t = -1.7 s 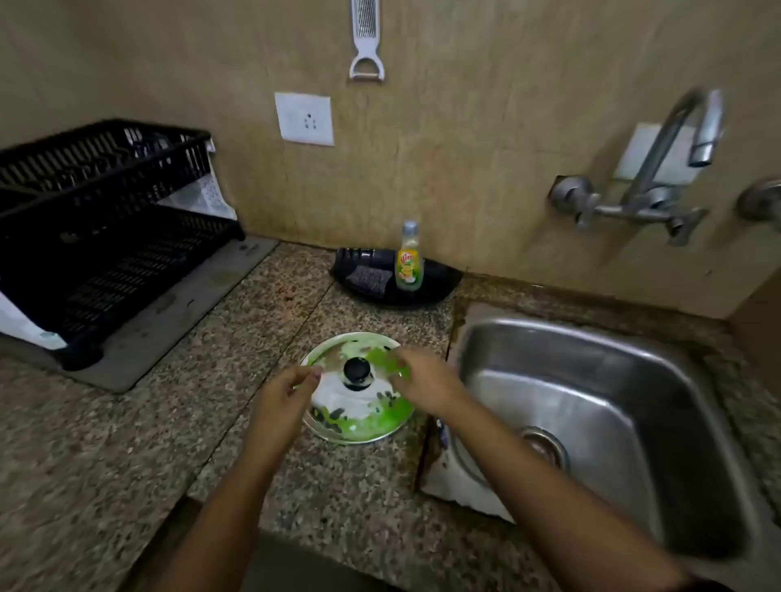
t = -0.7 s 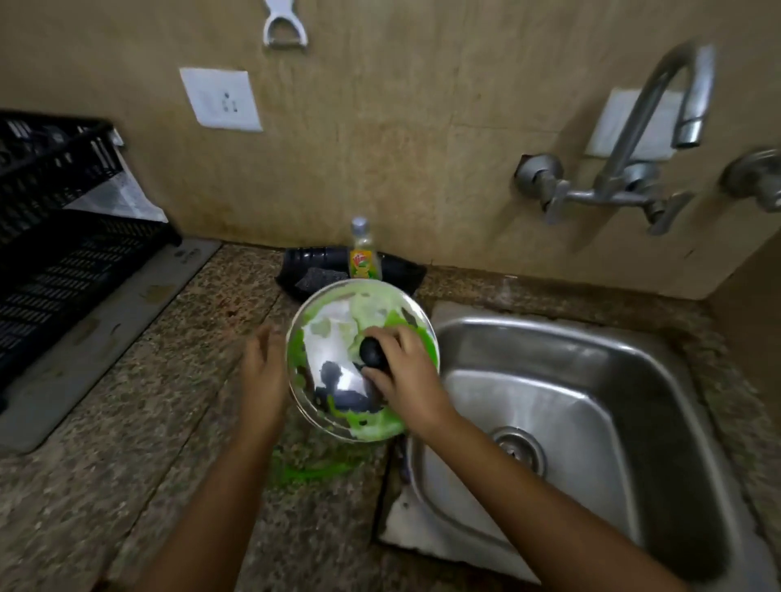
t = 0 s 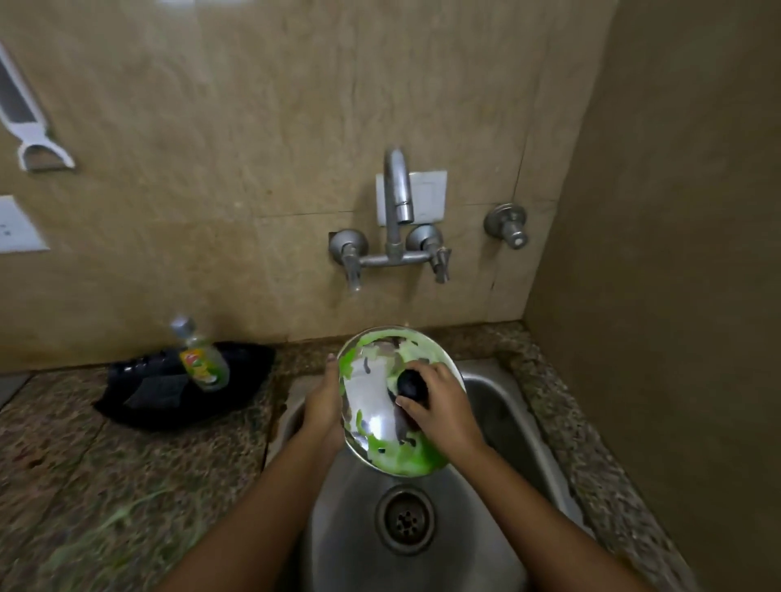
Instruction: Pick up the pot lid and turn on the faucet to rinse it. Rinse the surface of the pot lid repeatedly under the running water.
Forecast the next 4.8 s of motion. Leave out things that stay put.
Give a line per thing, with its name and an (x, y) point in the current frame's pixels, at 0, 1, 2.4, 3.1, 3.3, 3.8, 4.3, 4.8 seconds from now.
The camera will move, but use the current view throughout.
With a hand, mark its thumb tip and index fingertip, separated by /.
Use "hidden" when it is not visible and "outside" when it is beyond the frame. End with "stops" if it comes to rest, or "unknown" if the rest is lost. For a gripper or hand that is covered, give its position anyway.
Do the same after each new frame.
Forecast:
steel pot lid with black knob: (398, 400) (405, 385) (406, 378) (381, 361) (371, 361) (369, 365) (383, 376) (386, 385)
left hand: (335, 354)/(363, 374) (341, 339)/(358, 358) (357, 333)/(376, 345) (327, 331)/(343, 347) (311, 340)/(325, 351) (311, 341)/(327, 357) (322, 348)/(340, 367) (322, 346)/(343, 364)
right hand: (398, 398)/(404, 369) (421, 277)/(422, 280) (410, 308)/(404, 310) (424, 336)/(420, 310) (415, 406)/(409, 376) (424, 382)/(421, 349) (404, 401)/(398, 370) (367, 352)/(378, 324)

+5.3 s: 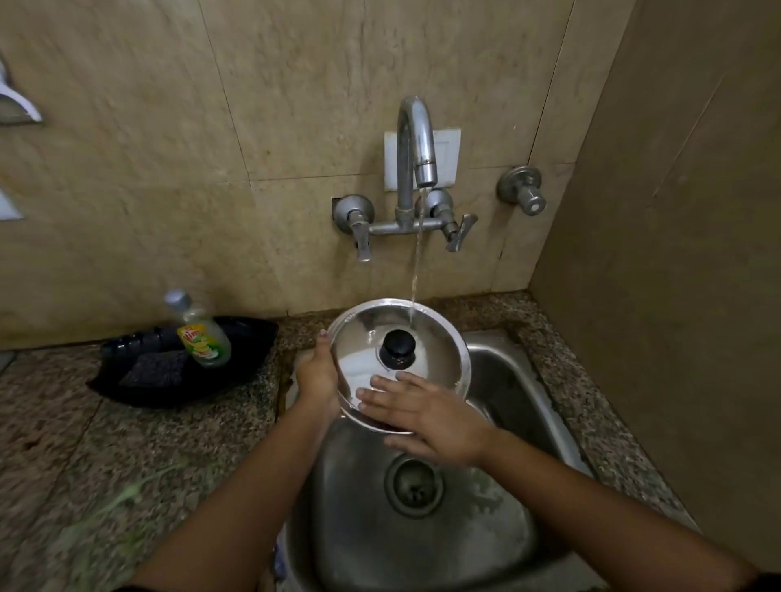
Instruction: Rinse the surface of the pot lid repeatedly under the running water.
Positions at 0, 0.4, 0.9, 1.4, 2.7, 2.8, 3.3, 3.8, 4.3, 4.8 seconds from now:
steel pot lid with black knob: (398, 365) (384, 376) (392, 408) (410, 344) (420, 361) (425, 353) (422, 367) (428, 374) (426, 364) (429, 359)
left hand: (326, 329)/(347, 349) (301, 342)/(345, 384) (322, 373)/(357, 379) (341, 321)/(367, 339) (368, 331)/(382, 343) (363, 324)/(382, 337) (388, 354)/(387, 350) (401, 336)/(403, 327) (398, 328)/(397, 320) (391, 329)/(391, 326)
right hand: (384, 432)/(361, 399) (415, 359)/(405, 343) (430, 375)/(428, 376) (379, 389)/(368, 349) (430, 325)/(438, 291) (392, 331)/(397, 290) (424, 311)/(427, 286) (384, 281)/(403, 303) (381, 297)/(394, 303) (453, 210)/(443, 225)

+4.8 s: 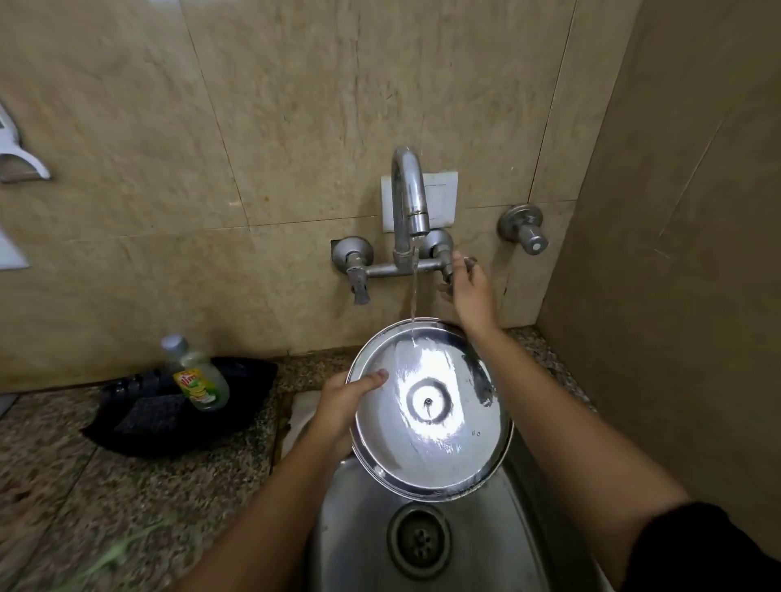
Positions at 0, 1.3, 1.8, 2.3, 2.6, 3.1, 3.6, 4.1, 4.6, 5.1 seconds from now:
steel pot lid with black knob: (428, 409) (418, 418) (410, 411) (404, 403) (396, 411) (398, 398) (401, 402) (403, 412) stops
left hand: (388, 376)/(388, 372) (384, 377)/(386, 371) (374, 371)/(375, 366) (372, 376)/(372, 371) (381, 367)/(379, 372) (361, 366)/(363, 365) (366, 363)/(367, 367) (380, 374)/(385, 371) (393, 368)/(395, 366) (376, 363)/(381, 366)
right hand: (450, 252)/(441, 266) (396, 336)/(420, 349) (402, 328)/(400, 328) (423, 328)/(415, 319) (396, 342)/(388, 335) (425, 329)/(419, 318) (420, 331)/(419, 326) (392, 340)/(390, 335) (379, 354)/(379, 347) (406, 335)/(410, 333)

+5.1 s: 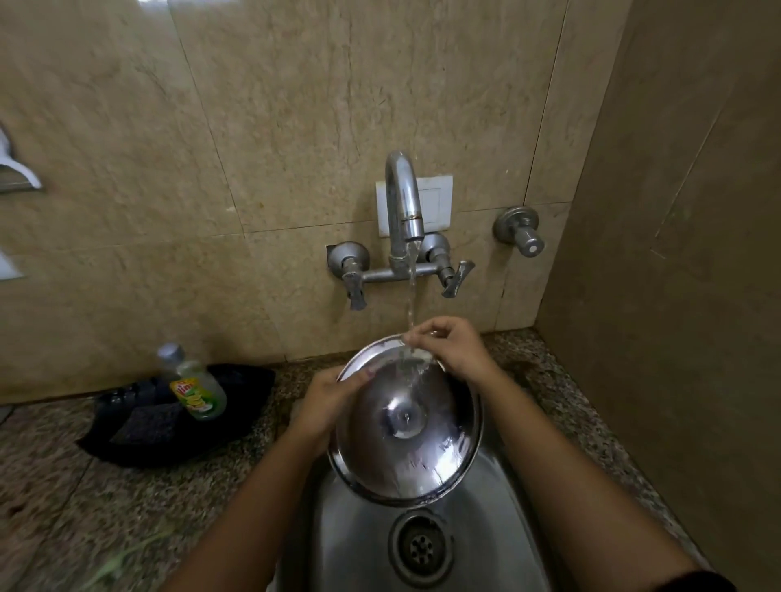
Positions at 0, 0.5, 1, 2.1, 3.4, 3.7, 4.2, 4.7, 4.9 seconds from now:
steel pot lid with black knob: (405, 419) (404, 415) (391, 401) (403, 399) (411, 421) (391, 414) (372, 434) (406, 424) (414, 425)
left hand: (373, 369)/(378, 372) (334, 365)/(358, 383) (317, 358)/(343, 379) (328, 365)/(356, 384) (386, 367)/(389, 373) (344, 371)/(351, 379) (329, 415)/(339, 422) (346, 377)/(360, 387) (365, 372)/(374, 388)
right hand: (404, 340)/(407, 338) (451, 352)/(450, 346) (405, 429)/(404, 379) (389, 459)/(375, 410) (377, 346)/(376, 346) (432, 345)/(425, 349) (422, 449)/(408, 436) (441, 362)/(440, 375) (406, 348)/(405, 345)

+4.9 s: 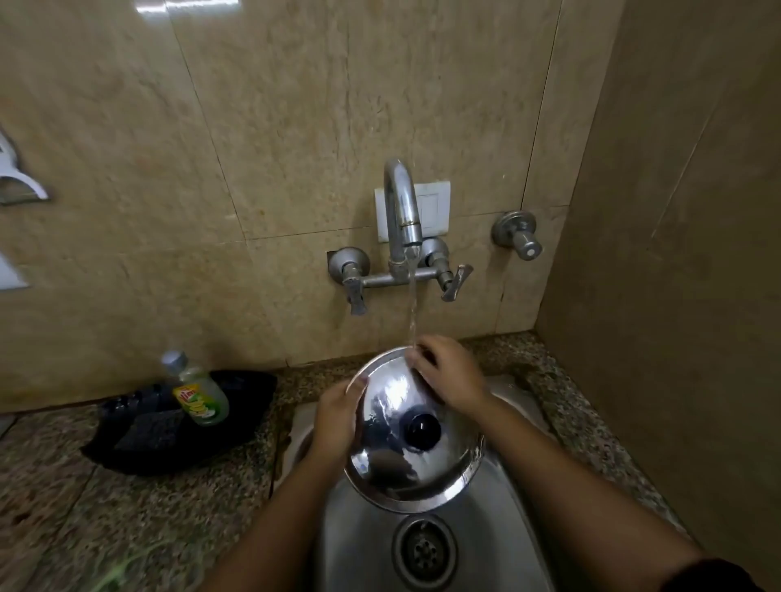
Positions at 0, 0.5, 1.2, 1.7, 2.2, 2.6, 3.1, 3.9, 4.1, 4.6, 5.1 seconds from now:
steel pot lid with black knob: (415, 428) (412, 421) (400, 403) (399, 390) (437, 364) (447, 418) (373, 401) (429, 416) (450, 405) (389, 392) (397, 395)
left hand: (366, 376)/(375, 392) (377, 370)/(379, 390) (356, 347)/(355, 366) (346, 354)/(354, 366) (391, 331)/(398, 347) (406, 363)/(409, 383) (318, 372)/(328, 382) (382, 371)/(402, 380) (400, 358)/(416, 365) (330, 359)/(349, 370) (328, 375)/(363, 390)
right hand: (406, 352)/(406, 348) (405, 341)/(401, 335) (393, 326)/(399, 331) (430, 328)/(430, 318) (476, 335)/(476, 323) (470, 369)/(469, 354) (441, 424)/(421, 390) (462, 376)/(467, 364) (484, 361)/(489, 346) (454, 428)/(430, 389) (434, 383)/(430, 373)

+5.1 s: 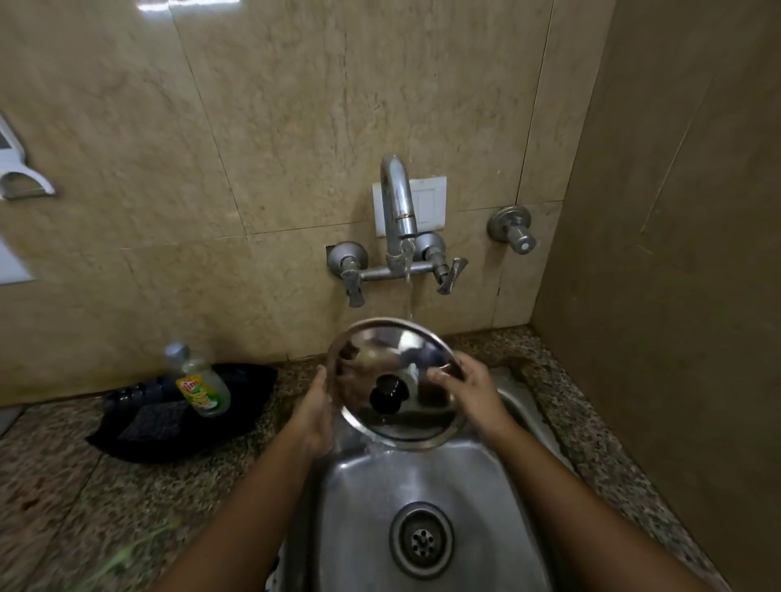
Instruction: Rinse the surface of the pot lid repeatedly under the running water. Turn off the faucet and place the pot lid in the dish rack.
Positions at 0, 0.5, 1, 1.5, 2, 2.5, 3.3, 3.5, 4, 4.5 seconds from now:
steel pot lid with black knob: (394, 385) (430, 366) (391, 388) (379, 387) (388, 393) (162, 345) outside outside outside outside
left hand: (327, 366)/(361, 381) (366, 344)/(380, 351) (331, 350)/(336, 371) (300, 366)/(320, 364) (294, 423)/(302, 405) (62, 405)/(85, 382) outside outside outside outside
right hand: (430, 372)/(425, 363) (472, 362)/(470, 347) (439, 282)/(451, 274) (440, 366)/(431, 362) (442, 372)/(432, 363) (237, 333)/(232, 325) outside outside outside outside

